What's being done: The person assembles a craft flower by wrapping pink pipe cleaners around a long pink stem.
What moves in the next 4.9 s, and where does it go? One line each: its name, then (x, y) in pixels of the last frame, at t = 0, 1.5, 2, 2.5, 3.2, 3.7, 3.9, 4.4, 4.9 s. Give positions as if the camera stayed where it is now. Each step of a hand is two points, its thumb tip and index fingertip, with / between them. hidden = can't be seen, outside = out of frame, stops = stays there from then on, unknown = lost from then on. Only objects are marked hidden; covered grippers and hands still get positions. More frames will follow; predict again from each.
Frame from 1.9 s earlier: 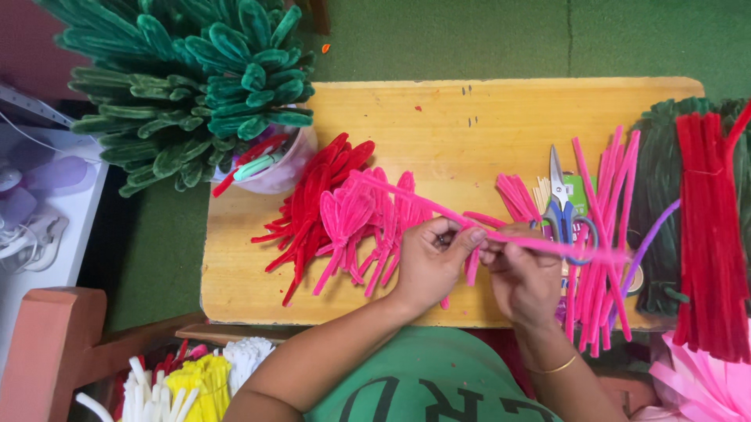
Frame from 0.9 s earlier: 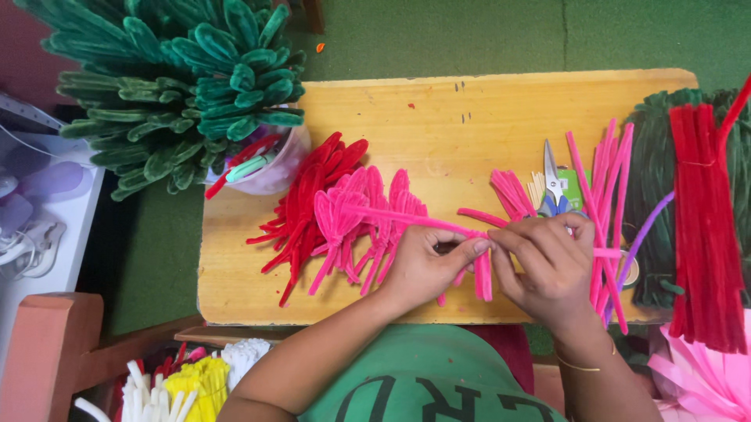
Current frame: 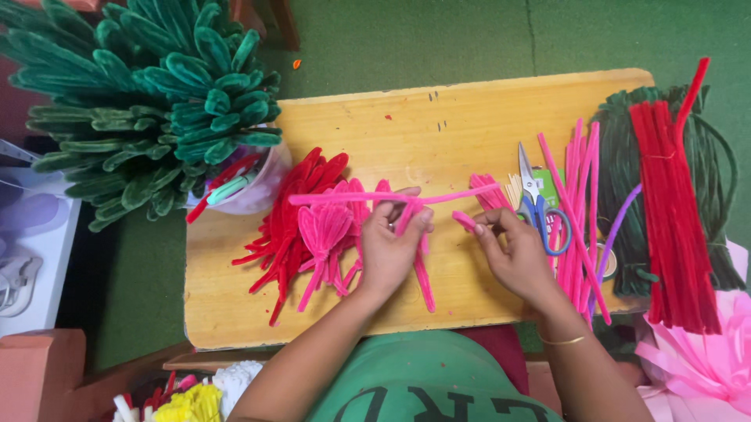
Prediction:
long pink pipe cleaner stem with wrapped pieces: (413, 202) (459, 225) (464, 221) (475, 240) (459, 239) (459, 239) (461, 238) (450, 232) (450, 242)
short pink pipe cleaner piece: (468, 223) (515, 238) (466, 219) (478, 248) (461, 258) (465, 261) (459, 266) (457, 259) (453, 281)
left hand: (427, 213)/(415, 189) (464, 226)/(469, 224) (478, 230)/(467, 227) (481, 255)/(474, 237) (477, 251)/(470, 228) (463, 243)/(461, 226) (469, 248)/(462, 227) (456, 233)/(454, 221) (466, 250)/(464, 232)
right hand: (475, 230)/(472, 226) (557, 228)/(565, 224) (484, 239)/(487, 217) (489, 245)/(501, 240) (467, 253)/(474, 243) (468, 249)/(468, 242) (463, 248)/(468, 241) (471, 271)/(468, 249) (464, 246)/(459, 243)

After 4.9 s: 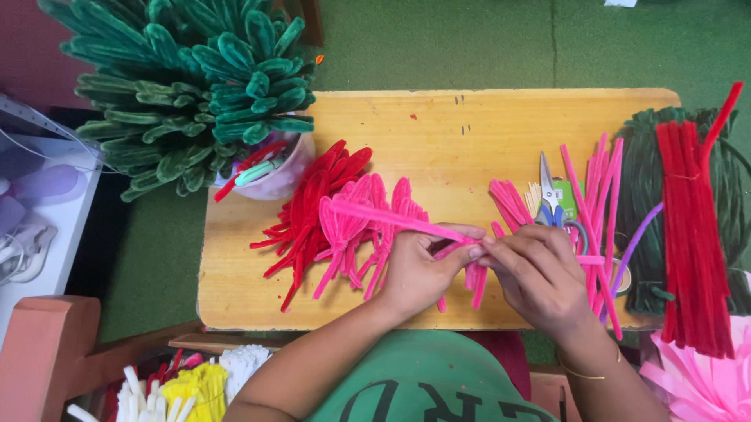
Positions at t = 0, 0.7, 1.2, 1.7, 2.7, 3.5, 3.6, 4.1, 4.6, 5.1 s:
long pink pipe cleaner stem with wrapped pieces: (472, 241) (473, 250) (473, 251) (477, 253) (478, 254) (476, 251) (476, 249) (420, 212) (460, 238) (462, 242)
short pink pipe cleaner piece: (480, 277) (469, 291) (465, 291) (469, 291) (485, 227) hidden hidden hidden hidden hidden
short pink pipe cleaner piece: (498, 231) (498, 231) (498, 231) (498, 231) (498, 231) (498, 231) (498, 231) (498, 231) (479, 266) (482, 273)
left hand: (486, 251)/(486, 233) (476, 266)/(483, 238) (482, 268)/(479, 239) (483, 270)/(480, 244) (477, 261)/(484, 247) (489, 264)/(487, 232) (487, 265)/(487, 241) (440, 226)/(432, 201) (478, 252)/(471, 225) (482, 254)/(478, 230)
right hand: (487, 246)/(482, 242) (485, 253)/(488, 258) (482, 269)/(485, 257) (489, 268)/(489, 259) (496, 257)/(497, 249) (486, 259)/(487, 255) (495, 257)/(496, 250) (503, 253)/(512, 251) (478, 273)/(479, 268) (489, 257)/(490, 253)

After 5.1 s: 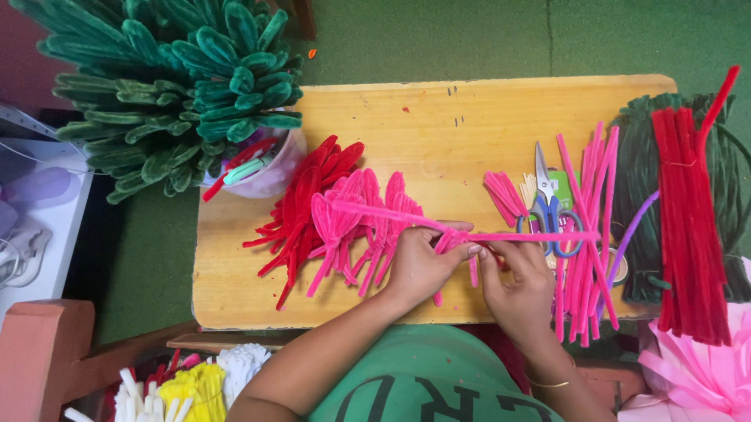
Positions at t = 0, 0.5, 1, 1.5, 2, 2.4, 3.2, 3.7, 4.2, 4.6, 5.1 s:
short pink pipe cleaner piece: (474, 267) (490, 288) (469, 257) (473, 229) (455, 263) (456, 265) (497, 210) (460, 225) (470, 269) (479, 267) (465, 261)
left hand: (477, 248)/(472, 224) (464, 235)/(473, 227) (472, 245)/(472, 230) (481, 243)/(474, 227) (475, 246)/(475, 228) (474, 238)/(469, 213) (477, 244)/(480, 228) (465, 243)/(475, 230) (475, 249)/(472, 229) (478, 246)/(475, 230) (469, 232)/(469, 223)
right hand: (484, 250)/(485, 247) (511, 269)/(512, 277) (513, 247)/(492, 235) (487, 245)/(489, 239) (478, 242)/(470, 244) (479, 236)/(477, 238) (491, 228)/(490, 252) (481, 240)/(481, 241) (488, 233)/(483, 231) (494, 234)/(488, 236) (483, 250)/(484, 229)

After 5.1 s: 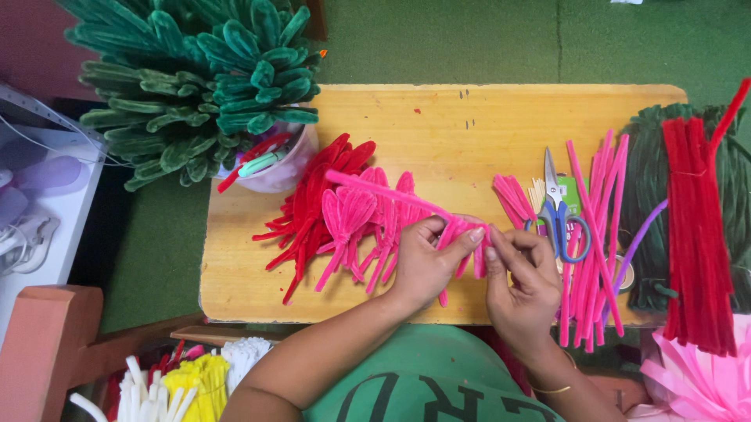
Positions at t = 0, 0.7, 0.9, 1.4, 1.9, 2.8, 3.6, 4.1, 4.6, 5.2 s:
long pink pipe cleaner stem with wrapped pieces: (465, 226) (490, 252) (499, 241) (489, 248) (491, 257) (487, 240) (472, 242) (473, 237) (478, 248) (474, 253)
left hand: (479, 232)/(479, 223) (490, 259)/(510, 228) (488, 239)/(491, 232) (504, 255)/(503, 239) (502, 265)/(504, 239) (496, 239)/(493, 222) (489, 248)/(486, 228) (493, 240)/(485, 216) (496, 255)/(498, 236) (486, 253)/(489, 242)
right hand: (492, 249)/(494, 229) (496, 248)/(503, 241) (488, 260)/(492, 245) (505, 243)/(505, 244) (507, 253)/(509, 248) (518, 247)/(523, 243) (503, 258)/(508, 246) (504, 263)/(515, 245) (510, 235)/(505, 240) (499, 244)/(497, 246)

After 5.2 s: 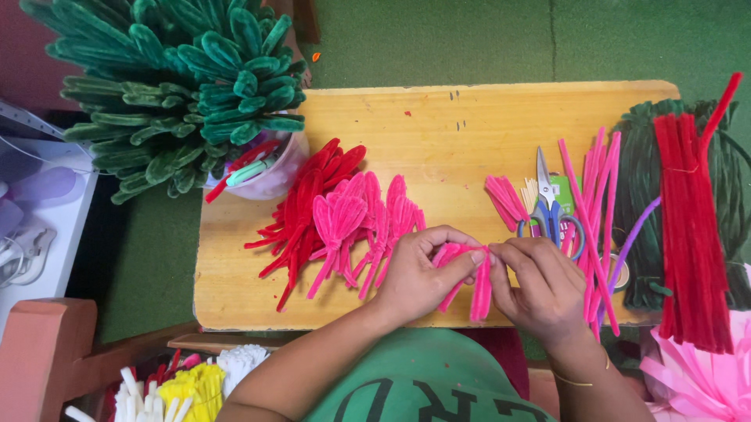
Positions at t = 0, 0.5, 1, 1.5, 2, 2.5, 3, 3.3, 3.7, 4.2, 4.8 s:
long pink pipe cleaner stem with wrapped pieces: (466, 258) (464, 250) (455, 240) (459, 255) (452, 253) (456, 255) (457, 252) (471, 227) stops
left hand: (478, 257)/(480, 246) (476, 244)/(475, 237) (466, 235)/(458, 207) (468, 254)/(475, 243) (466, 253)/(468, 238) (473, 255)/(476, 240) (473, 258)/(473, 236) (477, 252)/(456, 191) (480, 249)/(465, 217) (483, 244)/(471, 230) (493, 246)/(475, 241)
right hand: (490, 248)/(488, 250) (493, 269)/(494, 242) (477, 270)/(491, 243) (476, 275)/(483, 253) (469, 279)/(472, 260) (471, 282)/(477, 264) (478, 284)/(484, 264) (509, 258)/(516, 244) (496, 262)/(502, 249) (485, 266)/(491, 248) (488, 264)/(500, 247)

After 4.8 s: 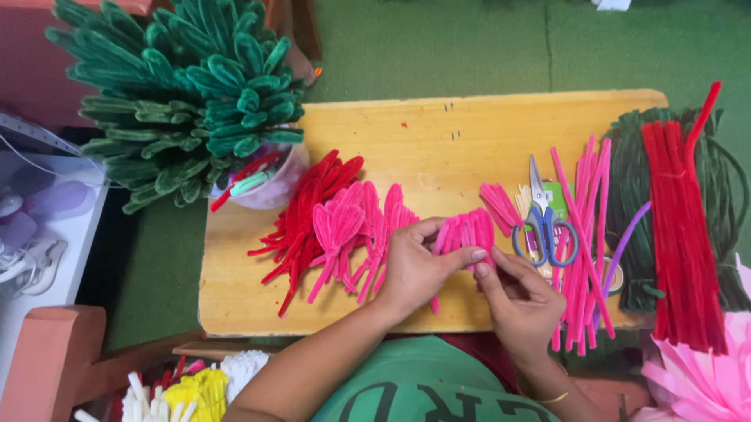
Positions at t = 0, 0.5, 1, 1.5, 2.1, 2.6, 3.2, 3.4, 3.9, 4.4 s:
left hand: (485, 248)/(468, 244) (483, 252)/(463, 254) (479, 251)/(466, 248) (479, 254)/(465, 248) (466, 253)/(465, 248) (463, 253)/(466, 249) (465, 253)/(465, 251) (464, 254)/(463, 250) (467, 254)/(468, 254) (469, 260)/(463, 250)
right hand: (482, 266)/(493, 250) (485, 265)/(488, 250) (478, 269)/(479, 256) (481, 268)/(486, 259) (486, 270)/(498, 259) (485, 270)/(496, 259) (480, 270)/(487, 262) (472, 273)/(481, 264) (484, 270)/(495, 261) (471, 275)/(479, 264)

